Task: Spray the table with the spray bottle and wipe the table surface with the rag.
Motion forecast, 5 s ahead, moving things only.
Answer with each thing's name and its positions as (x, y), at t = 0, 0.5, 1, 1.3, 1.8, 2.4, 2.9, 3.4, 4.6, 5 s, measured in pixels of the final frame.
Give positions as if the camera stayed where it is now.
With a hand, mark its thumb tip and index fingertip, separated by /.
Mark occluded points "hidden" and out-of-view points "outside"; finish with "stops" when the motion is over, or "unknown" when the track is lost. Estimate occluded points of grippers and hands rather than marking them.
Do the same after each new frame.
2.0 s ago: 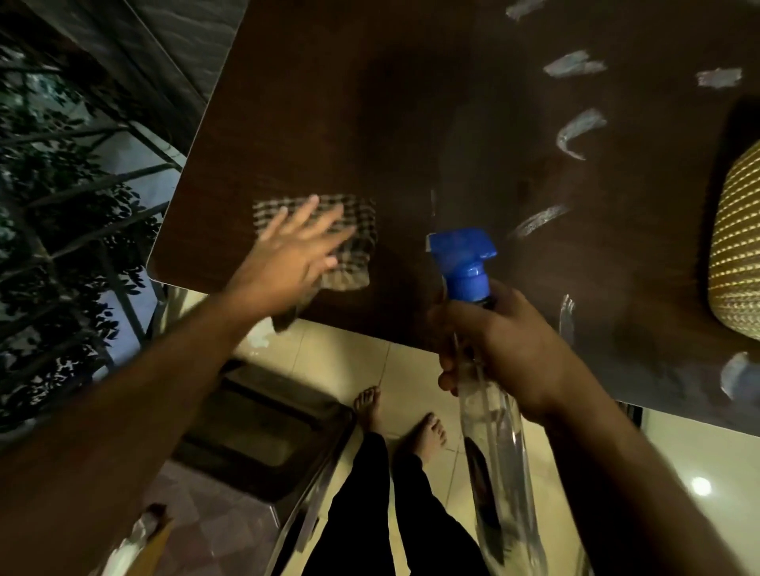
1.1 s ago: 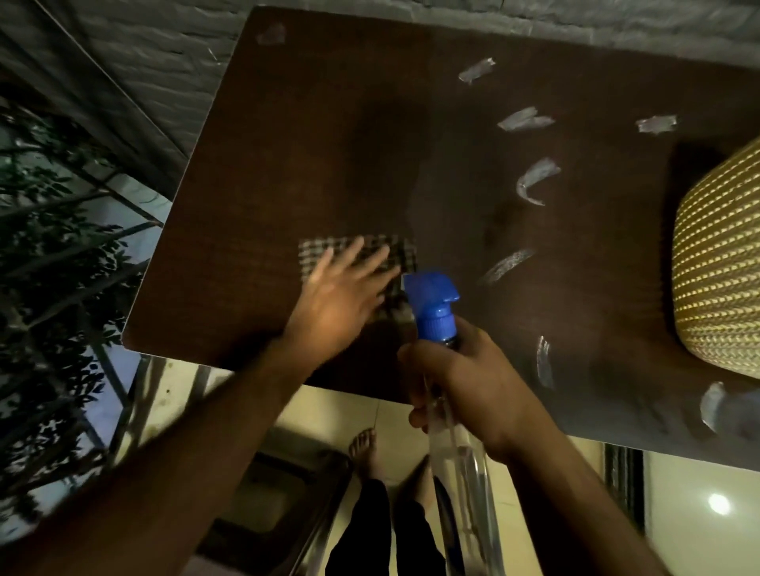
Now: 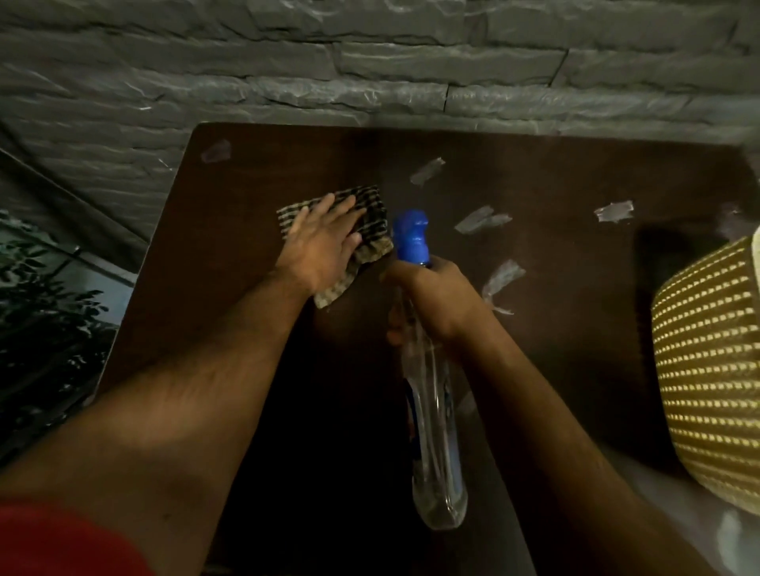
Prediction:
checkered rag: (342, 232) (324, 171) (325, 165) (324, 166) (337, 150) (404, 184) (400, 150) (417, 177) (369, 190) (361, 191)
clear spray bottle with blue nozzle: (427, 380) (436, 268) (446, 219) (467, 268) (459, 277) (470, 263) (478, 269) (470, 286) (470, 375) (475, 392)
left hand: (355, 231)/(357, 204) (337, 160)/(338, 139) (336, 156)/(339, 137) (337, 157)/(336, 137) (364, 147)/(361, 135) (407, 194)/(420, 171) (408, 156)/(416, 134) (415, 193)/(431, 174) (384, 192)/(396, 170) (378, 199)/(391, 176)
right hand: (382, 271)/(393, 270) (394, 180)/(403, 184) (414, 125)/(422, 133) (433, 173)/(445, 182) (431, 179)/(443, 174) (441, 175)/(443, 172) (444, 180)/(451, 177) (440, 197)/(447, 194) (432, 284)/(436, 275) (437, 295)/(441, 287)

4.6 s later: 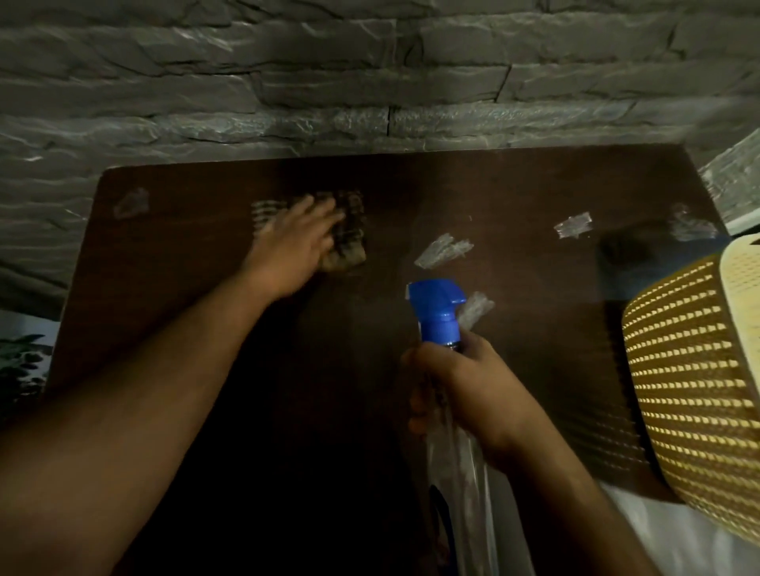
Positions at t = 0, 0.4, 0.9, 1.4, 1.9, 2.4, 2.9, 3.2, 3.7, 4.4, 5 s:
checkered rag: (318, 228) (310, 235) (344, 246) (349, 274) (368, 399) (344, 420) (317, 434) (351, 444) (386, 564) outside outside
clear spray bottle with blue nozzle: (455, 463) (463, 488) (458, 544) outside outside outside outside outside outside outside outside
left hand: (334, 230)/(345, 202) (328, 239)/(340, 211) (372, 247)/(381, 218) (362, 261)/(368, 230) (359, 362)/(368, 324) (347, 359)/(349, 319) (330, 365)/(334, 324) (379, 373)/(382, 333) (389, 440)/(394, 394) (404, 489)/(407, 439) (365, 504)/(362, 454)
right hand: (400, 356)/(402, 341) (406, 374)/(410, 358) (401, 428)/(400, 410) (443, 516)/(447, 502) outside/(475, 544) outside/(469, 560) outside outside outside outside outside

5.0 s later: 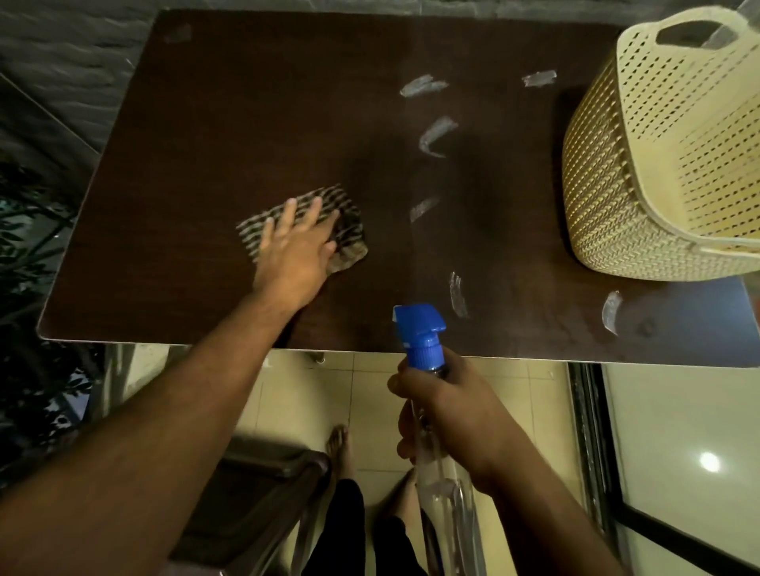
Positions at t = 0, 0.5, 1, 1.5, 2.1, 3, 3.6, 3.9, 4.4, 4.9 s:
checkered rag: (309, 230) (345, 315) (339, 350) (399, 363) (480, 283) (533, 267) (519, 259) (510, 315) stops
clear spray bottle with blue nozzle: (441, 469) (430, 464) (441, 475) (573, 420) (724, 255) (748, 258) (724, 243) (702, 245) (707, 251) (707, 251)
cream plastic storage basket: (667, 152) (667, 152) (667, 152) (667, 152) (667, 152) (667, 152) (667, 152) (667, 152) (667, 152) (661, 169)
left hand: (331, 242)/(333, 210) (371, 340)/(387, 305) (367, 379)/(389, 349) (376, 348)/(396, 313) (466, 242)/(466, 235) (528, 265)/(500, 259) (544, 283)/(486, 242) (556, 229)/(504, 191) (668, 122)/(587, 115) (680, 164)/(665, 152)
right hand: (385, 383)/(396, 370) (375, 375)/(379, 364) (386, 370)/(388, 357) (512, 303)/(525, 243) (718, 203)/(736, 151) (723, 253)/(731, 187) (710, 248)/(718, 149) (716, 283)/(718, 141) outside outside

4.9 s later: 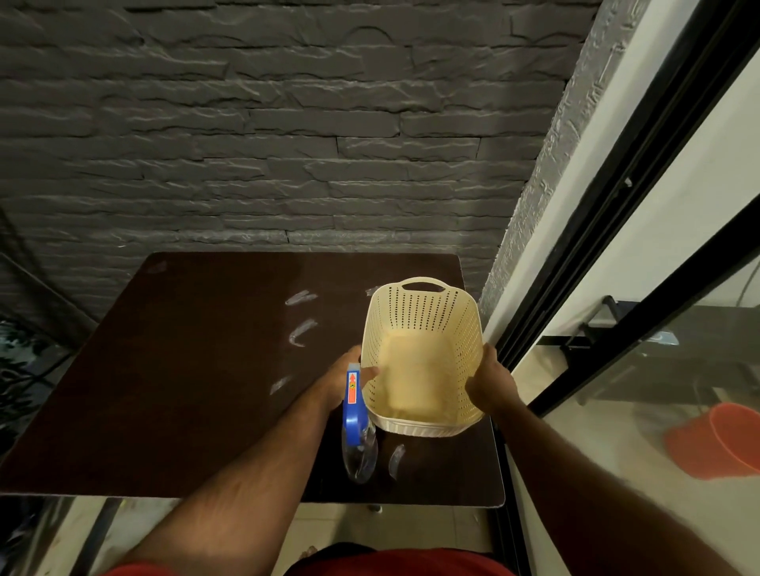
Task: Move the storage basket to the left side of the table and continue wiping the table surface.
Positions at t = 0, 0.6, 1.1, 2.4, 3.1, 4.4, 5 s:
cream plastic storage basket: (422, 359) (398, 330) (332, 296) (160, 298) (148, 281) (164, 277) (154, 272)
left hand: (383, 371)/(381, 363) (338, 347)/(349, 327) (257, 305)/(270, 286) (69, 305)/(92, 291) (69, 277)/(89, 267) (91, 275)/(106, 261) (89, 258)/(82, 244)
right hand: (474, 380)/(481, 351) (460, 347)/(457, 319) (380, 310)/(384, 279) (194, 300)/(202, 282) (156, 280)/(176, 267) (167, 278)/(184, 261) (156, 269)/(194, 249)

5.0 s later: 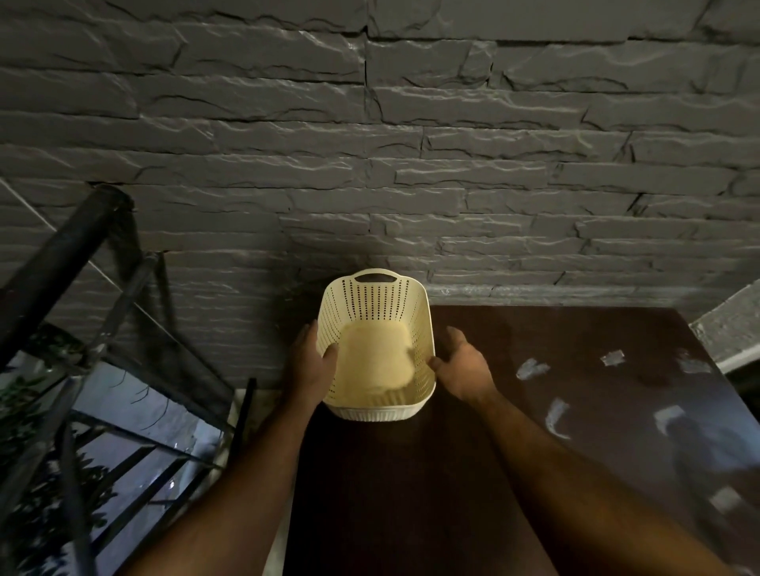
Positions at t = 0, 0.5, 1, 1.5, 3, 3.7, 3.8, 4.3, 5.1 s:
checkered rag: outside outside outside outside (577, 405) (496, 314) (497, 305) (514, 316) (537, 318)
clear spray bottle with blue nozzle: outside outside outside outside outside (650, 378) (651, 374) (653, 366) (644, 374)
left hand: (335, 345)/(313, 322) (457, 379)/(455, 360) (676, 503)/(669, 479) (709, 530)/(675, 494) (566, 377)/(554, 382) (489, 306)/(476, 310) (492, 306)/(479, 305) (529, 313)/(518, 315) (543, 326)/(534, 319)
right hand: (424, 359)/(450, 327) (508, 372)/(518, 346) outside outside (700, 424)/(684, 405) (607, 349)/(599, 345) (610, 347)/(602, 342) (615, 349)/(607, 338) (612, 365)/(601, 356)

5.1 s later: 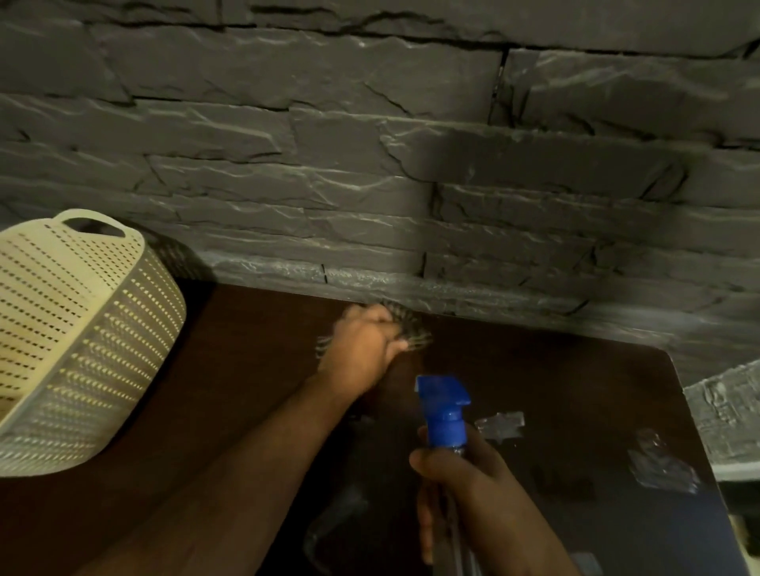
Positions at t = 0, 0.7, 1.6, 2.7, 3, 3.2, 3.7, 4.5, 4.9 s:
checkered rag: (380, 330) (323, 328) (299, 378) (344, 415) (339, 533) (283, 533) (291, 492) outside outside
clear spray bottle with blue nozzle: (451, 505) outside outside outside outside outside outside outside outside
left hand: (397, 344)/(395, 330) (349, 329)/(346, 321) (331, 374)/(325, 363) (361, 408)/(361, 383) (365, 569)/(374, 528) (309, 513)/(312, 481) (315, 471)/(308, 450) (321, 539)/(325, 503) outside
right hand: (405, 460)/(409, 430) (334, 509)/(341, 485) outside/(367, 572) outside outside outside outside outside outside

